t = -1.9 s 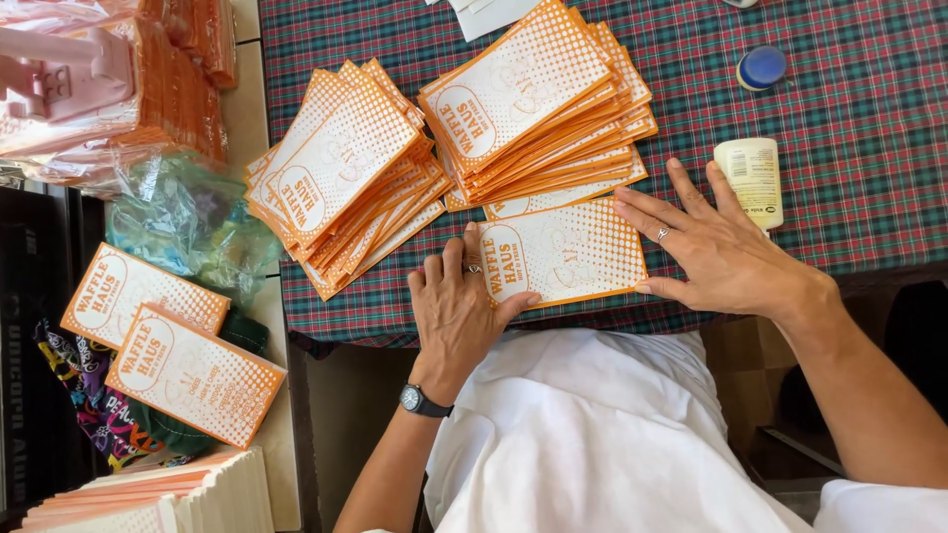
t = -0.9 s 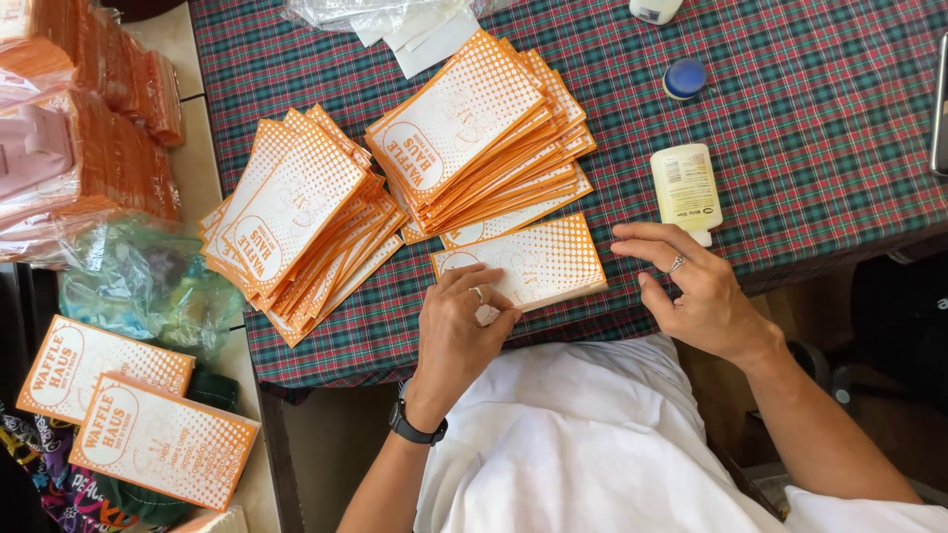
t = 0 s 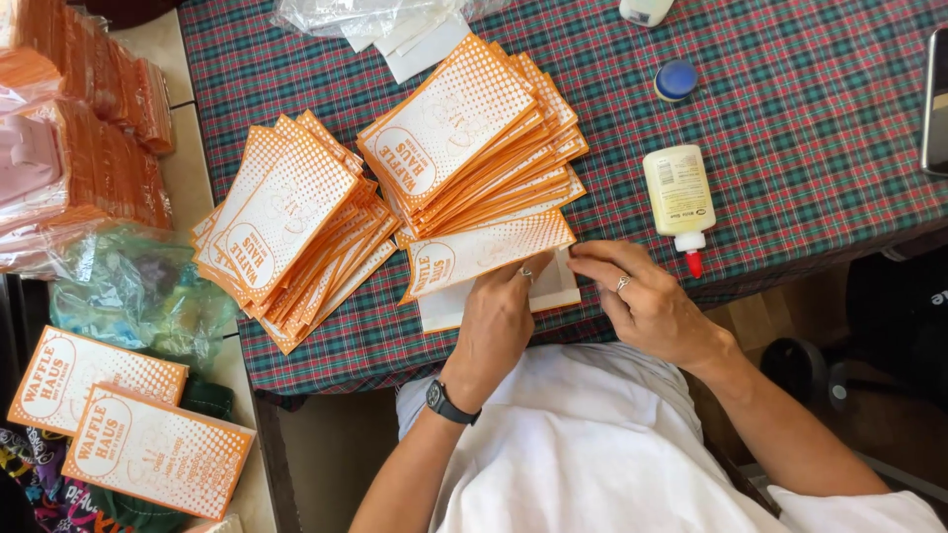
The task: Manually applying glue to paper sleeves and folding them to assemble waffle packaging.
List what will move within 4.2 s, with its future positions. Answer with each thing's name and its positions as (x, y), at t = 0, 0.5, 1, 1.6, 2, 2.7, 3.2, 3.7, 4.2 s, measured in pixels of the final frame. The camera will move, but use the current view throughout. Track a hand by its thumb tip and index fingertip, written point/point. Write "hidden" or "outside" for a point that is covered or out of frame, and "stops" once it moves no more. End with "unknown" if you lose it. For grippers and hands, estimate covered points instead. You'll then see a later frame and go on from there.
glue bottle with red nozzle: (678, 194) (678, 194) (678, 194) (678, 194) (681, 185) (638, 205) (614, 190) (644, 252) (677, 258)
left hand: (517, 276)/(552, 244) (560, 299)/(560, 267) (564, 324)/(561, 264) (566, 326)/(564, 263) (574, 297)/(568, 261) (549, 286)/(529, 231) (552, 299)/(518, 217) (562, 332)/(519, 216) (552, 299)/(523, 226)
right hand: (603, 277)/(567, 260) (574, 308)/(576, 314) (571, 311)/(573, 296) (573, 300)/(577, 286) (650, 228)/(665, 223) (620, 228)/(648, 194) (589, 207)/(622, 180) (624, 275)/(647, 244) (667, 280)/(690, 242)

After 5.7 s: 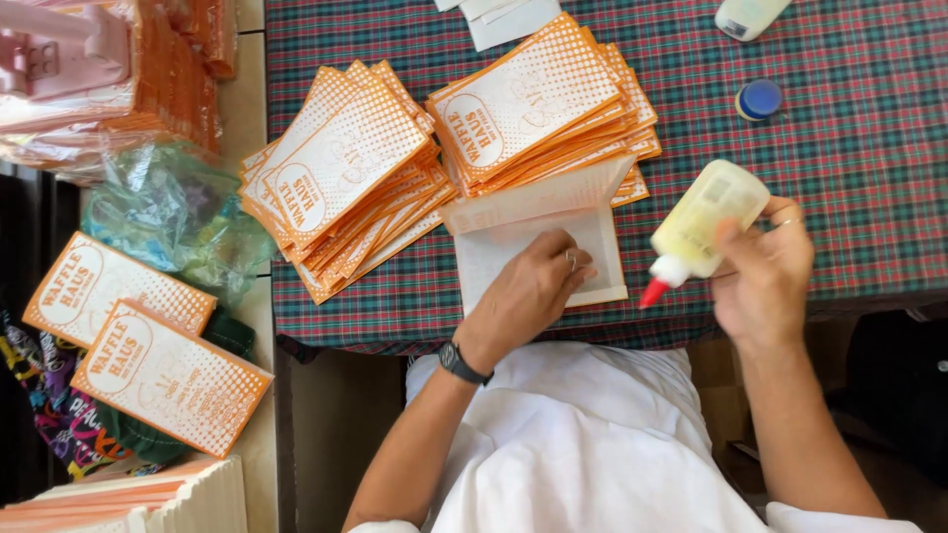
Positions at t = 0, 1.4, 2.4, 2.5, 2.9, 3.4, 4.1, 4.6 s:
glue bottle with red nozzle: (708, 224) (734, 222) stops
orange and white waffle sleeve: (536, 244) (545, 257) (543, 258) (542, 259) (543, 260) (541, 263) (548, 258) (540, 301)
left hand: (591, 269)/(584, 270) (497, 320)/(508, 309) (493, 308)/(500, 296) (498, 312)/(500, 305) (509, 316)/(508, 312) (553, 251)/(559, 218) (554, 292)/(476, 226) (485, 321)/(490, 338)
right hand: (726, 224)/(752, 209) (620, 302)/(619, 292) (616, 289)/(613, 275) (614, 296)/(601, 243) (622, 301)/(609, 223) (620, 299)/(603, 218) (613, 313)/(615, 211) (592, 149)/(553, 118)

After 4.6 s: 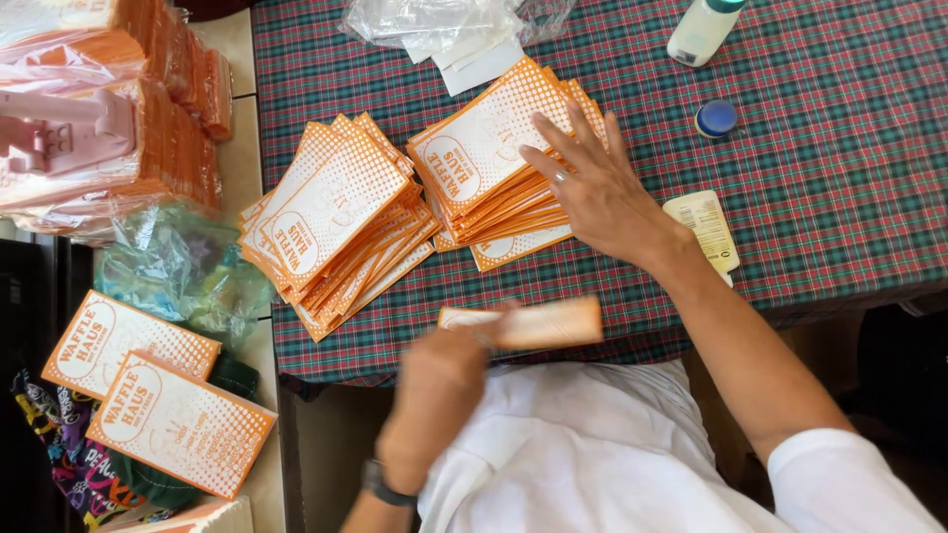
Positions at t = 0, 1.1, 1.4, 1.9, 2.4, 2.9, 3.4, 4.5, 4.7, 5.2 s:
glue bottle with red nozzle: (704, 232) (704, 232) (704, 232) (704, 232) (695, 245) (671, 242) (665, 225) (623, 308) (556, 323) (700, 243)
orange and white waffle sleeve: (521, 324) (319, 200) stops
orange and white waffle sleeve: (496, 133) (542, 266) (541, 277) (542, 269) (535, 275) (524, 248) (530, 262) (526, 249) stops
left hand: (470, 347)/(476, 364) (525, 309)/(529, 299) (500, 270)/(505, 272) (595, 375)/(608, 340) (568, 277)/(550, 288) (590, 306)/(555, 231) (598, 335)/(555, 231) (555, 272)/(552, 251) (538, 256)/(550, 248) (557, 286)/(562, 260)
right hand: (556, 179)/(517, 154) (654, 283)/(620, 255) (634, 283)/(596, 288) (614, 283)/(571, 275) (686, 256)/(719, 203) (658, 260)/(689, 232) (650, 236)/(681, 217) (603, 323)/(629, 295) (536, 339)/(553, 311) (715, 239)/(702, 213)

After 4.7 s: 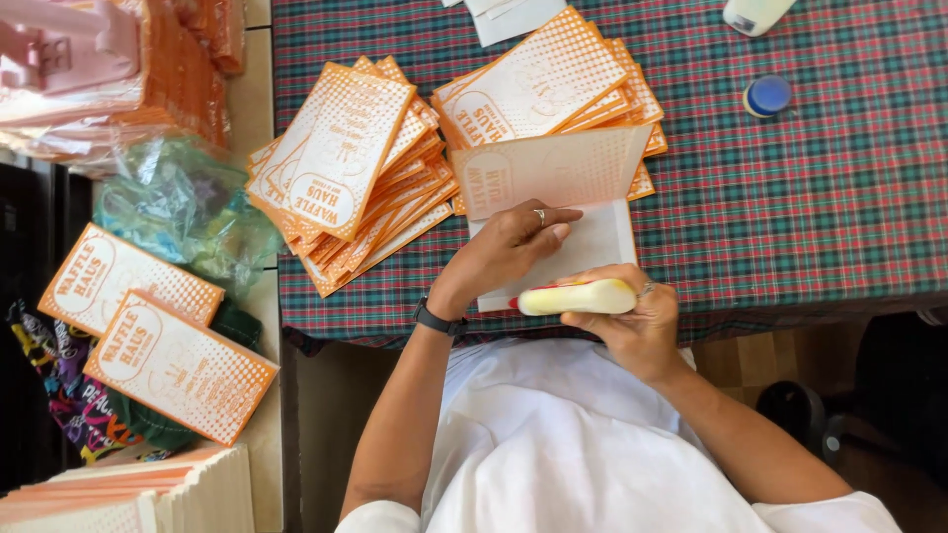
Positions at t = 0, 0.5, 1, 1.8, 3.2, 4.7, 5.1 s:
glue bottle with red nozzle: (578, 299) (737, 228) (798, 250) stops
orange and white waffle sleeve: (551, 215) (548, 212) (586, 238) (565, 244) (558, 248) (560, 278) (307, 112)
orange and white waffle sleeve: (533, 84) (533, 84) (533, 84) (533, 84) (533, 84) (530, 87) (571, 201)
left hand: (565, 227)/(578, 220) (582, 261)/(590, 234) (581, 257)/(515, 136) (524, 304)/(535, 291) (515, 305)/(513, 293) (548, 319)/(586, 265) (288, 172)/(309, 125)
right hand: (556, 314)/(577, 286) (758, 224)/(744, 196) (804, 234)/(817, 213) (640, 283)/(630, 283) (626, 289)/(617, 239) (606, 127)/(559, 91) (607, 231)/(593, 228)

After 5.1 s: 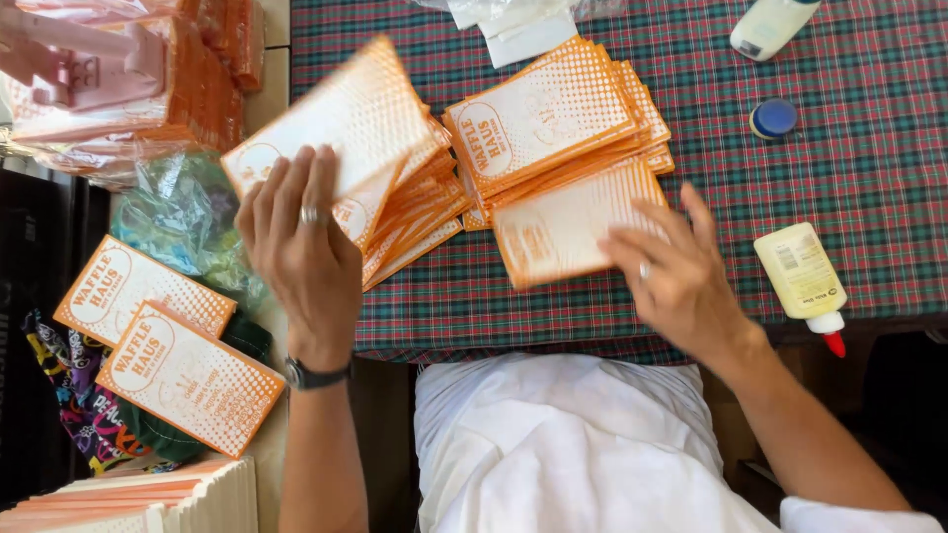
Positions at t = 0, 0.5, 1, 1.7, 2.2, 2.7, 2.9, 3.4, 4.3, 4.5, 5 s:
glue bottle with red nozzle: (800, 274) (800, 274) (800, 274) (800, 274) (800, 274) (791, 258) (796, 281) (726, 246) (719, 291) (746, 306) (711, 311)
orange and white waffle sleeve: (329, 136) (358, 160) stops
orange and white waffle sleeve: (582, 222) (591, 273) (594, 273) (594, 273) (596, 272) (572, 268) (568, 270) (560, 271) (563, 275) (560, 276) (559, 267)
left hand: (309, 194)/(331, 149) (590, 334)/(587, 291) (571, 330)/(572, 305) (564, 305)/(559, 300) (555, 266)/(548, 262) (600, 294)/(576, 321) (603, 278)/(595, 247) (617, 308)/(581, 258) (617, 343)/(601, 226) (616, 331)/(576, 279) (601, 308)/(570, 285)
right hand: (618, 252)/(604, 249) (698, 303)/(670, 259) (713, 303)/(681, 270) (720, 295)/(680, 302) (669, 296)/(626, 303) (774, 248)/(765, 223) (794, 287)/(848, 249) (722, 262)/(758, 239) (708, 305)/(735, 293) (740, 322)/(771, 302) (700, 327)/(730, 302)

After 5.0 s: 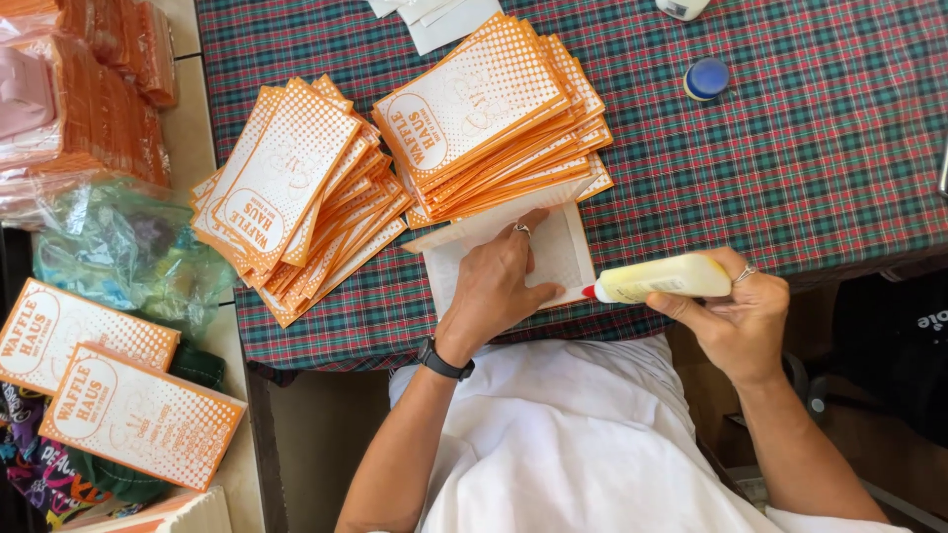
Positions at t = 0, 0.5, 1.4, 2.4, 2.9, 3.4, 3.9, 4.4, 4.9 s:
glue bottle with red nozzle: (662, 280) (516, 317) (753, 244) stops
orange and white waffle sleeve: (507, 255) (504, 237) (511, 265) (510, 264) (508, 264) (505, 264) (510, 303) (280, 163) (288, 170)
orange and white waffle sleeve: (471, 98) (471, 98) (471, 98) (471, 98) (471, 98) (471, 98) (467, 100) (511, 236) (516, 248)
left hand: (555, 290)/(520, 271) (530, 235)/(543, 236) (487, 332)/(487, 325) (481, 331)/(484, 317) (522, 263)/(518, 245) (431, 260)/(414, 232) (506, 326)/(524, 276) (278, 181)/(234, 122) (515, 299)/(512, 267)
right hand: (650, 298)/(677, 270) (507, 332)/(519, 300) (733, 221)/(731, 227) (587, 286)/(585, 284) (598, 293)/(564, 218) (589, 295)/(560, 215) (547, 143)/(484, 108) (553, 275)/(534, 271) (634, 248)/(605, 226)

